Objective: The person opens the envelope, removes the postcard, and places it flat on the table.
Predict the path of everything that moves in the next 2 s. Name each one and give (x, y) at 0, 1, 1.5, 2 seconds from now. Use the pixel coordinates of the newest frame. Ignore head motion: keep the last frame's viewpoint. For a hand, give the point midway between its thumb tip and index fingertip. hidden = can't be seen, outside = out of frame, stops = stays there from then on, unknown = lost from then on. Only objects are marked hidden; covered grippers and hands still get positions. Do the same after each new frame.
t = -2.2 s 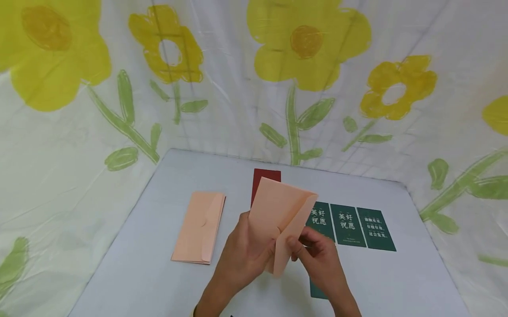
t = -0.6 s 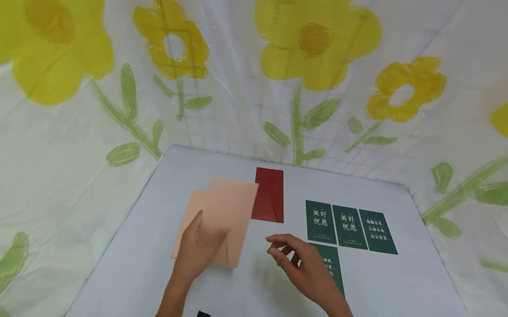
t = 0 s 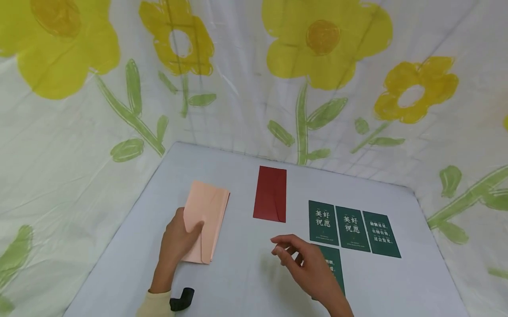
dark red envelope: (271, 194) (271, 194) (271, 194) (259, 190)
right hand: (270, 246) (285, 225) (282, 202) (277, 199)

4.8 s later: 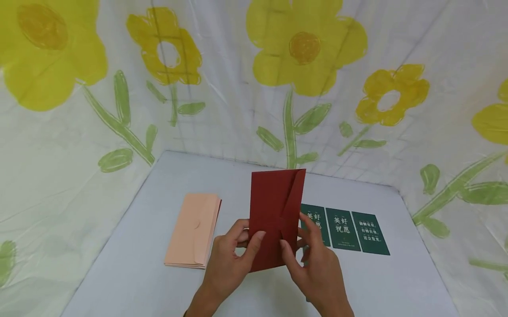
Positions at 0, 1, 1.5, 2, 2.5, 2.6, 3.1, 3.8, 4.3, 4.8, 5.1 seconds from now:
dark red envelope: (275, 219) (275, 218) (284, 224) (284, 226) (286, 227) (286, 227) (278, 221) (262, 214) stops
green postcard with white text: hidden hidden hidden hidden hidden hidden (312, 223) (365, 240) (365, 271) (359, 276) (358, 276)
left hand: (260, 232) (252, 228) (259, 235) (260, 236) (261, 236) (261, 236) (249, 227) (235, 221) stops
right hand: (286, 229) (306, 230) (296, 234) (294, 235) (296, 238) (297, 238) (316, 234) (382, 249) (381, 273) (375, 281) (373, 284)

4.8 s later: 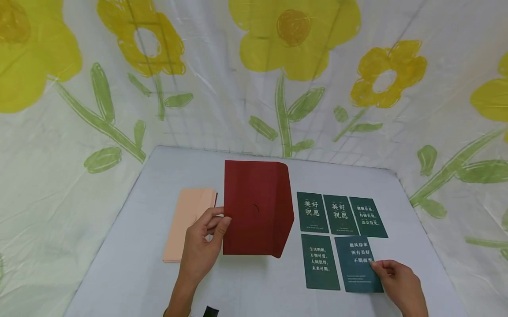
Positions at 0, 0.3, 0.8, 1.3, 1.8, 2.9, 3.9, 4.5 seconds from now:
dark red envelope: (255, 208) (255, 209) (255, 208) (255, 209) (263, 211) (262, 212) (260, 215) (233, 220)
left hand: (227, 217) (227, 217) (227, 217) (228, 218) (235, 219) (248, 214) (247, 216) (231, 216)
right hand: (374, 267) (372, 269) (370, 269) (369, 269) (334, 227) (279, 225) (273, 226) (258, 235)

